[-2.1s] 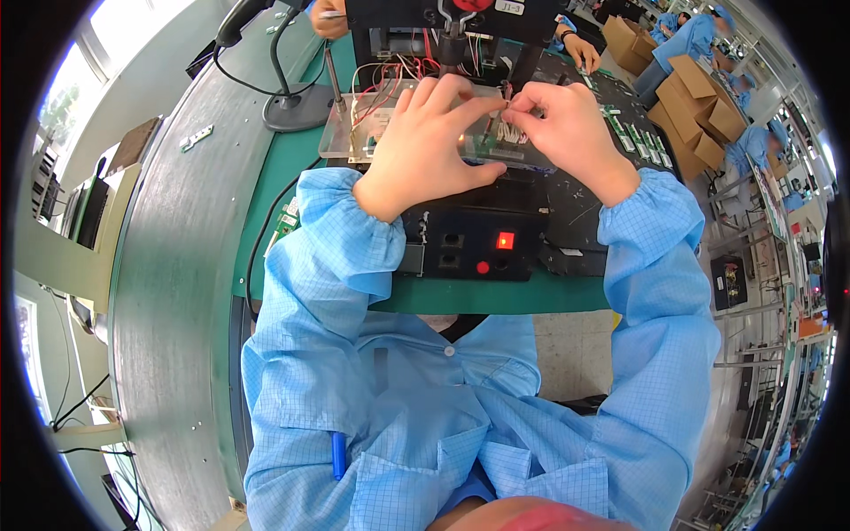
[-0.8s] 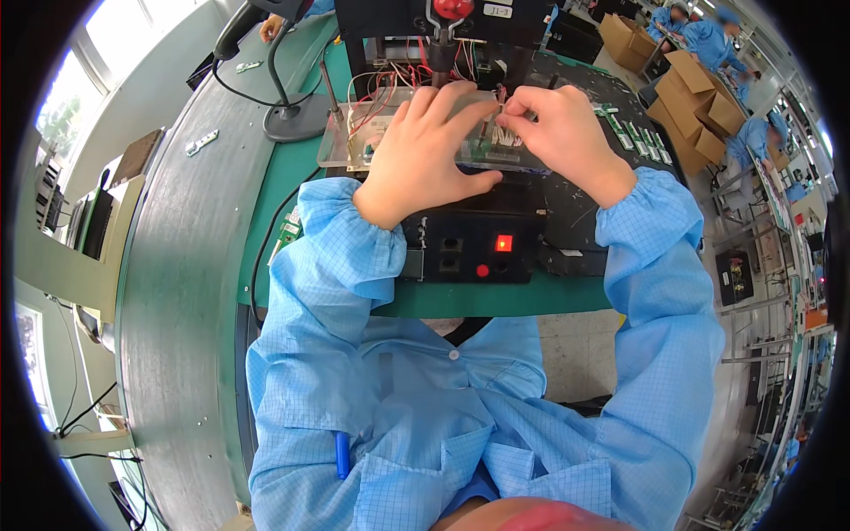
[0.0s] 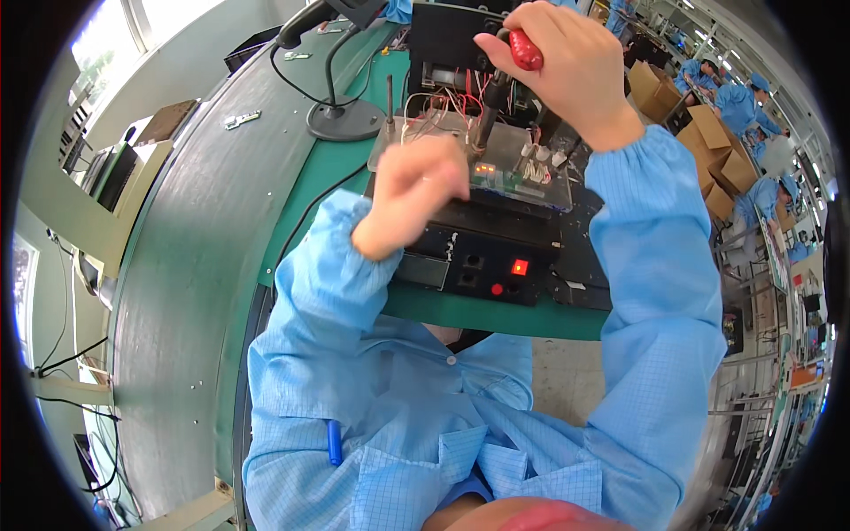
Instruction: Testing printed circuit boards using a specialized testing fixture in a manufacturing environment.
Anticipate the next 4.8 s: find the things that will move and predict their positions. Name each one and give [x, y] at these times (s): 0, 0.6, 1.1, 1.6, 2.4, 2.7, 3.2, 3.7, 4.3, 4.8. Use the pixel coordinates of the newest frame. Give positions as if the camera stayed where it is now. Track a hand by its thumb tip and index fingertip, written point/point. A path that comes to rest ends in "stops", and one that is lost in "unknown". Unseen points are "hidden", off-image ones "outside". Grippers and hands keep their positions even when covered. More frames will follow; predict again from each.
red-handled toggle clamp lever: [525, 48] outside outside outside hidden hidden hidden hidden hidden [515, 36]
clear acrylic fixture press plate: [475, 159] [483, 129] [483, 129] [483, 129] [483, 129] [483, 129] [483, 129] [483, 129] [483, 129] [486, 163]
small green circuit board: [511, 185] [516, 182] [418, 216] [370, 65] [326, 114] [197, 210] [195, 220] [191, 253] stops
small green circuit board: hidden [628, 248] [628, 248] [628, 248] [628, 248] [628, 248] [600, 249] [522, 219] [511, 192] [526, 195]
left hand: [460, 182]/[456, 196] [495, 187]/[491, 165] [391, 198]/[393, 182] [356, 59]/[367, 63] [305, 114]/[308, 130] [195, 221]/[191, 220] [222, 180]/[220, 163] [267, 200]/[266, 190] [302, 87]/[305, 69] [531, 21]/outside
right hand: [484, 35]/[520, 12] [611, 50]/[609, 33] [599, 291]/[595, 287] [591, 297]/[588, 294] [595, 290]/[591, 284] [636, 268]/[629, 251] [606, 254]/[596, 238] [530, 220]/[528, 200] [468, 224]/[474, 194] [538, 340]/[534, 328]

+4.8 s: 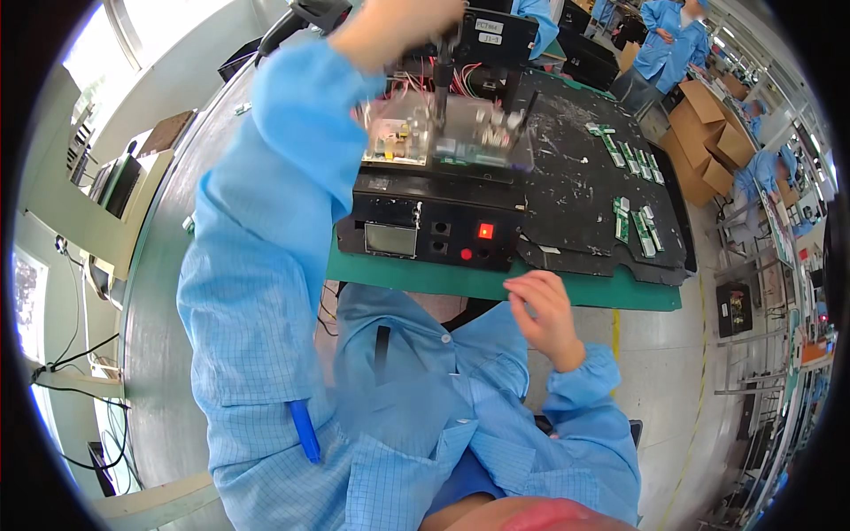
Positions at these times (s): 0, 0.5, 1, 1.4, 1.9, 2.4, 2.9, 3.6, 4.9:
left hand: [459, 1]/outside [459, 129]/[453, 72] [478, 167]/[488, 106] [460, 171]/[487, 114] [465, 183]/[488, 114] stops
right hand: [512, 298]/[506, 286] [541, 238]/[543, 212] [502, 119]/[504, 73] [492, 124]/[500, 121] stops

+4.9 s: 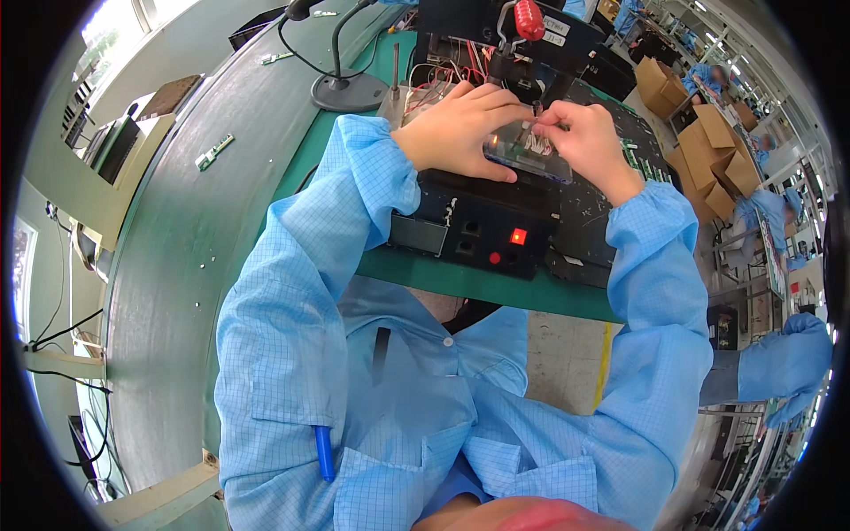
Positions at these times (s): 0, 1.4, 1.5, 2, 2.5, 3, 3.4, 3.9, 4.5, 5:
left hand: [505, 173]/[533, 118] [502, 173]/[533, 121] [502, 172]/[532, 121] [501, 172]/[533, 120] [501, 174]/[534, 119] [549, 199]/[543, 153] [576, 209]/[569, 151] [580, 209]/[563, 160] [571, 200]/[565, 158] [574, 207]/[561, 165]

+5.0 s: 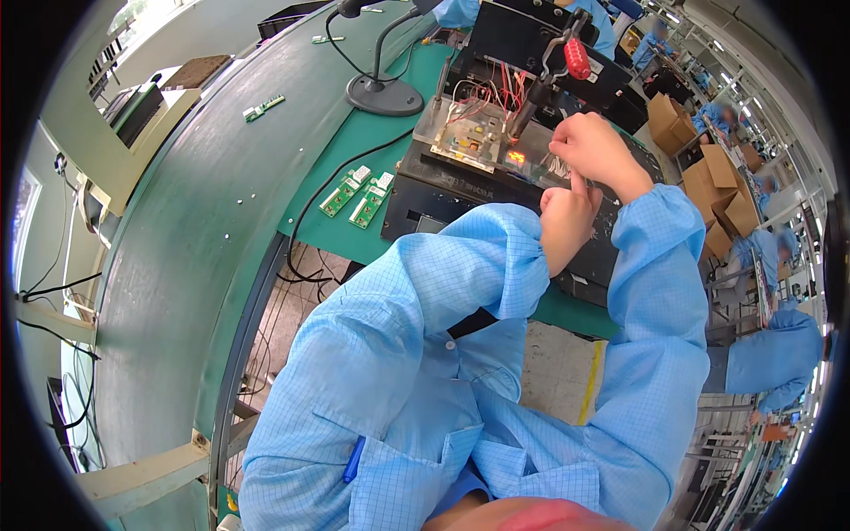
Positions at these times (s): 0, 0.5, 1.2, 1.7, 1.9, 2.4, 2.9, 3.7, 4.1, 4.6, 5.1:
red-handled toggle clamp lever: [576, 58] [576, 58] [576, 58] [594, 0] [589, 1] [582, 20] [582, 20] [582, 20] hidden hidden hidden
clear acrylic fixture press plate: [505, 149] [505, 149] [505, 149] [511, 133] [516, 118] stops
small green circuit board: hidden hidden hidden [530, 176] [537, 178] [535, 219] [373, 61] [422, 40] [437, 23] [430, 21] [437, 43]
left hand: [583, 228]/[575, 188] [579, 230]/[572, 187] [579, 228]/[572, 189] [533, 222]/[539, 205] [528, 185]/[524, 165] [500, 205]/[515, 196] [372, 54]/[379, 57] [414, 33]/[419, 39] [420, 19]/[427, 19] [402, 17]/[411, 14] [415, 35]/[420, 37]
right hand: [556, 146]/[558, 142] [555, 146]/[558, 142] [545, 141]/[548, 127] outside outside/[581, 6] [609, 255]/[620, 241] [585, 285]/[588, 279] [588, 286]/[589, 281] [586, 290]/[589, 283] [588, 287]/[591, 282] [642, 255]/[653, 263]

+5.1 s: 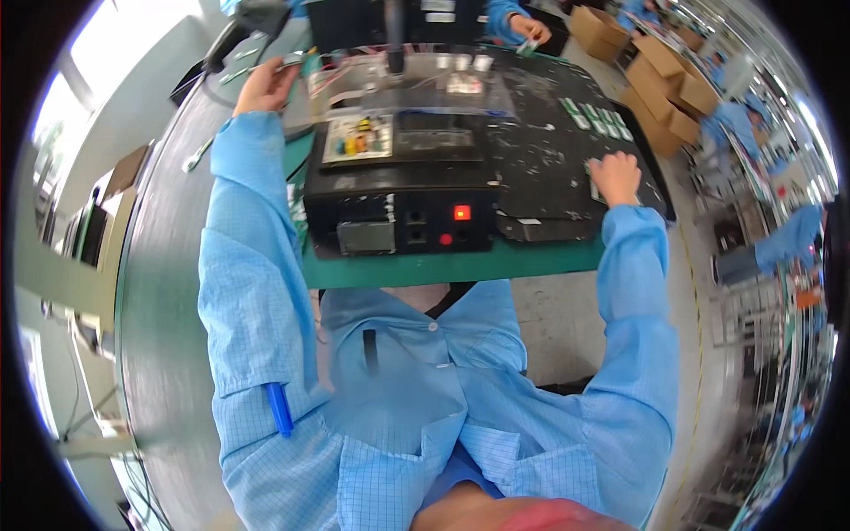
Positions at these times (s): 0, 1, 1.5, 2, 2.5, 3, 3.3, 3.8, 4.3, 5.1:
red-handled toggle clamp lever: hidden hidden hidden [362, 33] [380, 14] stops
clear acrylic fixture press plate: [398, 86] [398, 86] [398, 86] [393, 129] [381, 133] stops
small green circuit board: [286, 61] [159, 292] [143, 306] stops
small green circuit board: [598, 179] [420, 131] [416, 135] [424, 137] hidden hidden hidden hidden hidden hidden
left hand: [282, 56]/[289, 55] [152, 293]/[155, 274] outside [378, 16]/outside [431, 136]/[433, 84] [438, 138]/[431, 84] [438, 138]/[429, 82] [452, 165]/[433, 85] [412, 93]/[424, 78] [399, 75]/[427, 86]
right hand: [594, 162]/[608, 166] [414, 132]/[414, 122] [409, 135]/[410, 121] [448, 262]/[437, 239] [436, 165]/[451, 104] [420, 160]/[443, 81] [425, 151]/[444, 73] [443, 153]/[449, 76] [455, 102]/[457, 94] [454, 101]/[461, 98]

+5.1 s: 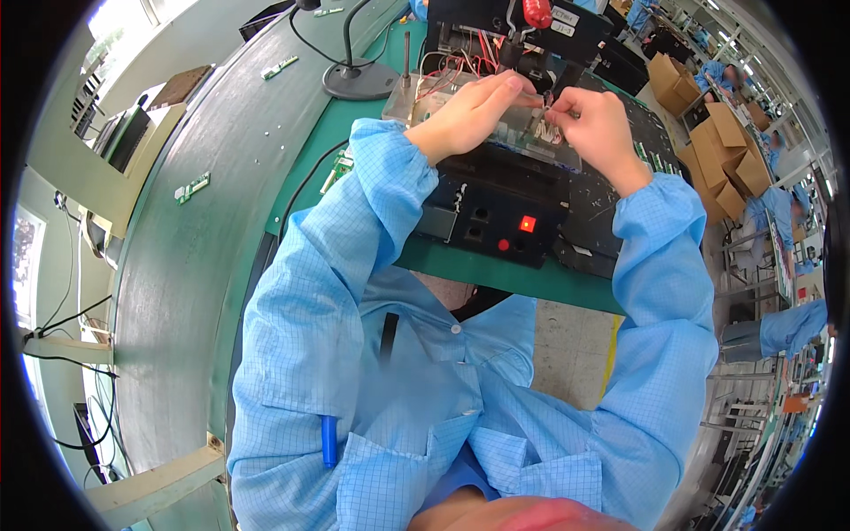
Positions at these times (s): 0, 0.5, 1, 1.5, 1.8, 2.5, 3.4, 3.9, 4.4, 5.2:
left hand: [516, 73]/[533, 92] [514, 79]/[531, 97] [523, 94]/[538, 91] [525, 98]/[540, 97] [524, 92]/[541, 97] [529, 100]/[541, 103] [528, 90]/[541, 99] [526, 89]/[540, 101] [552, 160]/[553, 142] [570, 190]/[561, 165]
right hand: [552, 115]/[559, 115] [551, 117]/[556, 112] [562, 122]/[566, 116] [557, 117]/[558, 102] [555, 115]/[554, 106] [550, 117]/[553, 114] [555, 113]/[557, 109] [557, 118]/[558, 115] [555, 89]/[558, 87] [541, 112]/[540, 105]

